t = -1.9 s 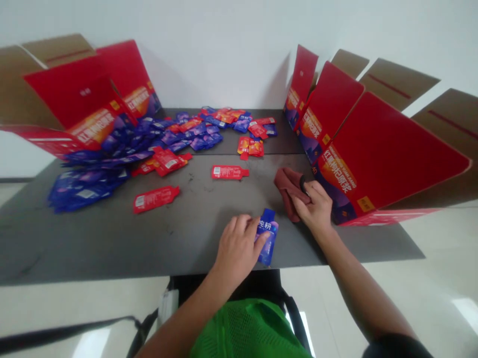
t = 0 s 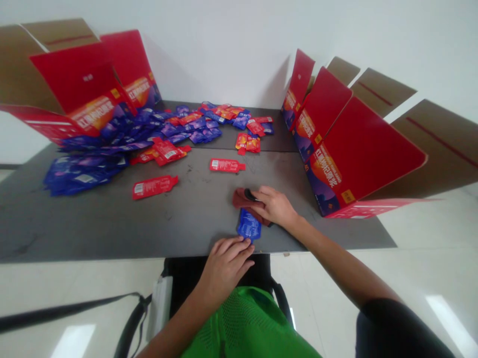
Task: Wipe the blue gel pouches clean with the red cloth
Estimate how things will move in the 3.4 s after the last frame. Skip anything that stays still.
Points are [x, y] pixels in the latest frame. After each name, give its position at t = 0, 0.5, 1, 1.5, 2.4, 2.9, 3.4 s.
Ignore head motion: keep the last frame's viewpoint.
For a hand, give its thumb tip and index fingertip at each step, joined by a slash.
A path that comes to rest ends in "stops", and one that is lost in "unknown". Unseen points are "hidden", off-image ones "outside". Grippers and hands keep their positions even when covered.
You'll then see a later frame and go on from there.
red cloth: [249, 203] [244, 208] [243, 205] [242, 210] [241, 209] [256, 183] [272, 177]
left hand: [253, 261]/[255, 248] [251, 258]/[255, 248] [249, 256]/[255, 247] [248, 255]/[255, 247] [249, 254]/[255, 247] [254, 255]/[256, 247] [265, 227]/[250, 201]
right hand: [249, 205]/[248, 196] [246, 212]/[244, 202] [244, 209]/[243, 199] [243, 214]/[242, 204] [245, 214]/[243, 203] [257, 185]/[257, 177] [274, 178]/[275, 170]

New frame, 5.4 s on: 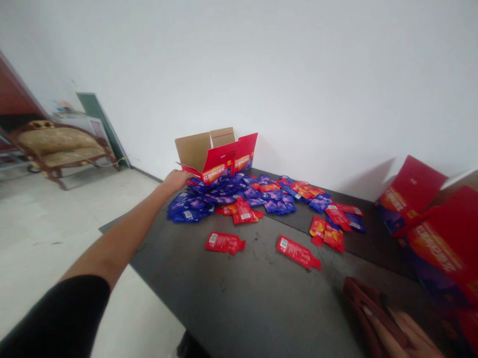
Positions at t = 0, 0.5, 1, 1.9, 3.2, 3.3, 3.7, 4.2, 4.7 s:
red cloth: hidden hidden [370, 319] [359, 321] [371, 317] [371, 317] [374, 319] [294, 357] outside
blue gel pouch: hidden hidden hidden hidden [319, 343] [317, 354] outside outside [311, 340]
left hand: [189, 179]/[197, 179] [188, 183]/[196, 181] [196, 188]/[204, 185] [289, 214]/[288, 207] [289, 347]/[315, 345] outside outside outside outside

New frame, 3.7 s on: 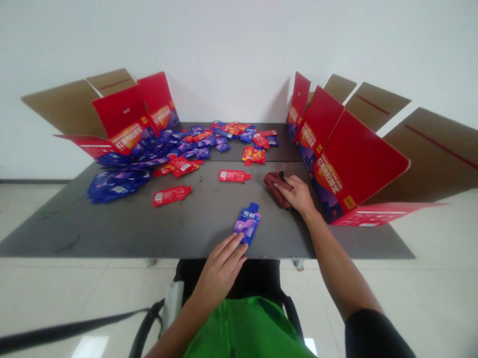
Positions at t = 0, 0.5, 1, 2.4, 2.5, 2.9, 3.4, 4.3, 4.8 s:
red cloth: [277, 187] [238, 227] [235, 232] [235, 225] [243, 207] [235, 219] [239, 211] [237, 207] [254, 191]
blue gel pouch: [246, 226] [242, 234] [246, 214] [240, 238] [242, 229] [240, 235] [241, 231] [242, 231] [244, 225]
right hand: [277, 185]/[276, 179] [241, 229]/[238, 218] [239, 233]/[237, 223] [239, 225]/[237, 218] [245, 210]/[244, 203] [238, 219]/[236, 212] [240, 212]/[240, 205] [239, 212]/[239, 203] [255, 193]/[256, 186]

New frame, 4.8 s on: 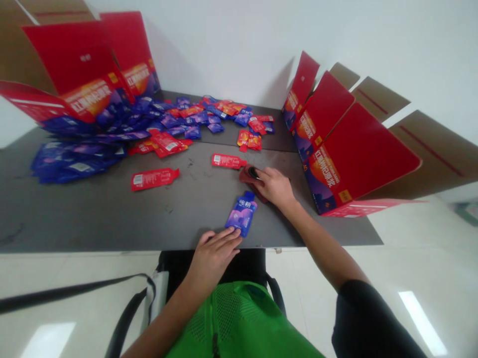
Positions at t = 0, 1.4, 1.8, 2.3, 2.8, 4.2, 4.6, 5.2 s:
red cloth: [251, 179] [273, 178] [253, 189] [228, 196] [229, 206] [227, 202] [235, 177] [269, 165]
left hand: [240, 247]/[244, 242] [243, 248]/[248, 231] [242, 253]/[248, 241] [242, 249]/[249, 239] [241, 249]/[249, 237] [242, 250]/[248, 235] [246, 253]/[248, 237] [246, 207]/[226, 191]
right hand: [253, 181]/[254, 174] [274, 176]/[274, 169] [256, 191]/[254, 185] [230, 198]/[228, 188] [232, 209]/[229, 199] [233, 204]/[230, 196] [239, 179]/[239, 173] [270, 166]/[273, 159]

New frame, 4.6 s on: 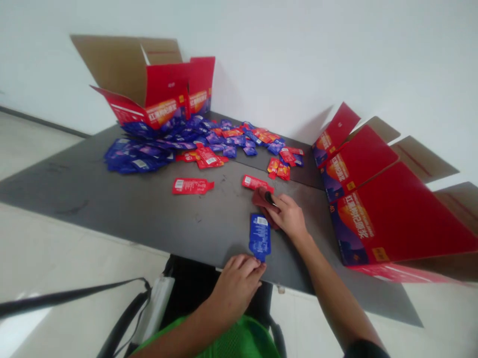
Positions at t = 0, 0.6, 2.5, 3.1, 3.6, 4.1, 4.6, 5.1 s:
red cloth: [263, 203] [299, 200] hidden hidden [285, 204] [284, 204] [279, 208] [281, 207]
left hand: [260, 286]/[266, 268] [269, 236]/[251, 214] [122, 115]/[131, 114] [123, 124]/[129, 122] [125, 126]/[131, 126] [118, 117]/[123, 112] [240, 166]/[232, 170] [245, 158]/[235, 156]
right hand: [268, 206]/[267, 199] [300, 201]/[302, 195] unknown

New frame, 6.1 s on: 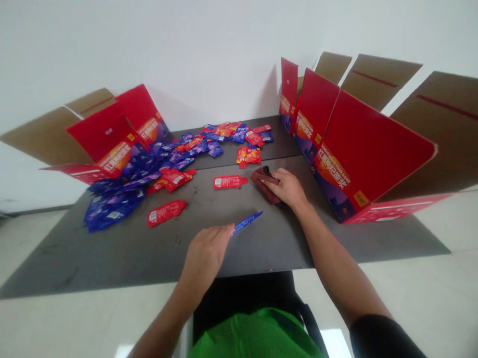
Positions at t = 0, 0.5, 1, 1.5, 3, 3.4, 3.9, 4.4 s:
red cloth: [266, 183] [263, 185] [262, 188] [246, 213] [241, 218] [243, 212] [244, 211] [246, 209]
blue gel pouch: [245, 223] [251, 243] [247, 242] [244, 243] [244, 246] [245, 243] stops
left hand: [228, 237]/[236, 230] [241, 269]/[245, 252] [247, 277]/[250, 262] stops
right hand: [266, 181]/[263, 176] [265, 184]/[261, 179] [260, 186]/[260, 181] [248, 218]/[247, 207] [242, 223]/[241, 213] [244, 217]/[244, 208] [246, 214]/[246, 206] [246, 212]/[246, 203]

